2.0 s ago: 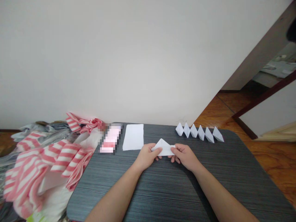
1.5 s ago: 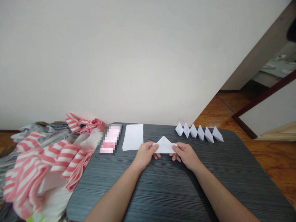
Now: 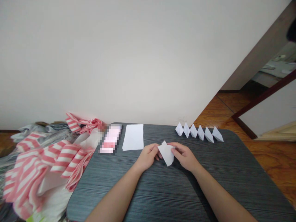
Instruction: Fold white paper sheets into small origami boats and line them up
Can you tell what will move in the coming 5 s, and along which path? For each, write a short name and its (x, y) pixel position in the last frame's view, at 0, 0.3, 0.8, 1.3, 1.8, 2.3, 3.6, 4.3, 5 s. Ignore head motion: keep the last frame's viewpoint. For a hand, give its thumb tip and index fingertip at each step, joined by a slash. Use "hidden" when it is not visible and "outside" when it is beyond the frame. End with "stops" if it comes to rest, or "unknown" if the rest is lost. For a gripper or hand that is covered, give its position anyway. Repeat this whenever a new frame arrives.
partly folded white origami paper: (166, 153) (167, 155) (165, 150) (165, 150) (165, 153) (165, 153) (163, 150) (164, 146) (165, 145)
left hand: (159, 146)/(164, 152) (162, 149)/(162, 152) (161, 148)/(161, 148) (162, 150)/(163, 149) (163, 151)/(164, 154) (163, 151)/(164, 153) (162, 150)/(163, 151) (165, 155)/(160, 145) (162, 149)/(163, 150)
right hand: (172, 150)/(167, 145) (170, 151)/(166, 143) (171, 149)/(168, 146) (172, 149)/(168, 146) (170, 151)/(166, 147) (171, 151)/(167, 147) (171, 156)/(166, 154) (173, 150)/(170, 153) (173, 149)/(172, 152)

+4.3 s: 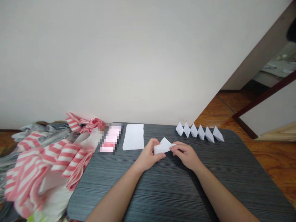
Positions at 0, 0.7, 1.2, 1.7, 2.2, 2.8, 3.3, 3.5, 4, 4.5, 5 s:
left hand: (165, 155)/(161, 145) (162, 149)/(163, 150) (161, 148)/(161, 147) (161, 149)/(159, 142) (164, 152)/(165, 153) stops
right hand: (173, 150)/(170, 153) (174, 149)/(172, 152) (173, 148)/(172, 145) (172, 148)/(171, 143) (171, 149)/(169, 145) (170, 150)/(169, 145) (170, 151)/(169, 146) (167, 154)/(168, 153) (166, 154)/(168, 156) (168, 152)/(169, 155) (169, 151)/(171, 156)

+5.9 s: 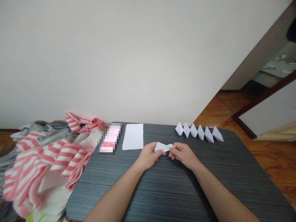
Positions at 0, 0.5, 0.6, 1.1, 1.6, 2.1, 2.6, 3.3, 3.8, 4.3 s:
right hand: (170, 149)/(171, 155) (168, 152)/(169, 155) (168, 152)/(170, 156) (168, 152)/(168, 156) (169, 150)/(170, 154) (170, 148)/(172, 152) (172, 147)/(173, 150) (174, 144)/(173, 150) (170, 148)/(171, 154) (171, 148)/(173, 144)

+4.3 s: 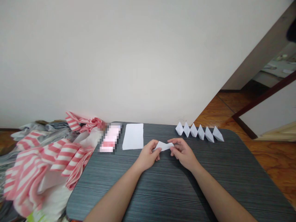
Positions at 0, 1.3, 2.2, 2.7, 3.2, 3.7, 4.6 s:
left hand: (162, 148)/(162, 147) (164, 151)/(166, 153) (163, 149)/(164, 151) (163, 150)/(166, 152) (163, 150)/(164, 155) (163, 151)/(164, 155) (165, 151)/(167, 151)
right hand: (171, 148)/(173, 144) (171, 150)/(169, 150) (171, 151)/(167, 148) (170, 150)/(168, 152) (170, 149)/(169, 151) (172, 149)/(170, 152) (170, 150)/(169, 150)

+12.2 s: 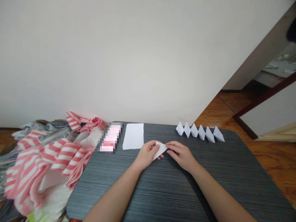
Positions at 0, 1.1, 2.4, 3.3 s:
partly folded white origami paper: (161, 149) (168, 147) (166, 146) (165, 147)
left hand: (160, 145)/(163, 144) (164, 153)/(163, 158) (162, 149)/(165, 151) (162, 148)/(165, 149)
right hand: (170, 152)/(165, 148) (173, 147)/(173, 151) (172, 150)/(173, 147) (171, 150)/(172, 150)

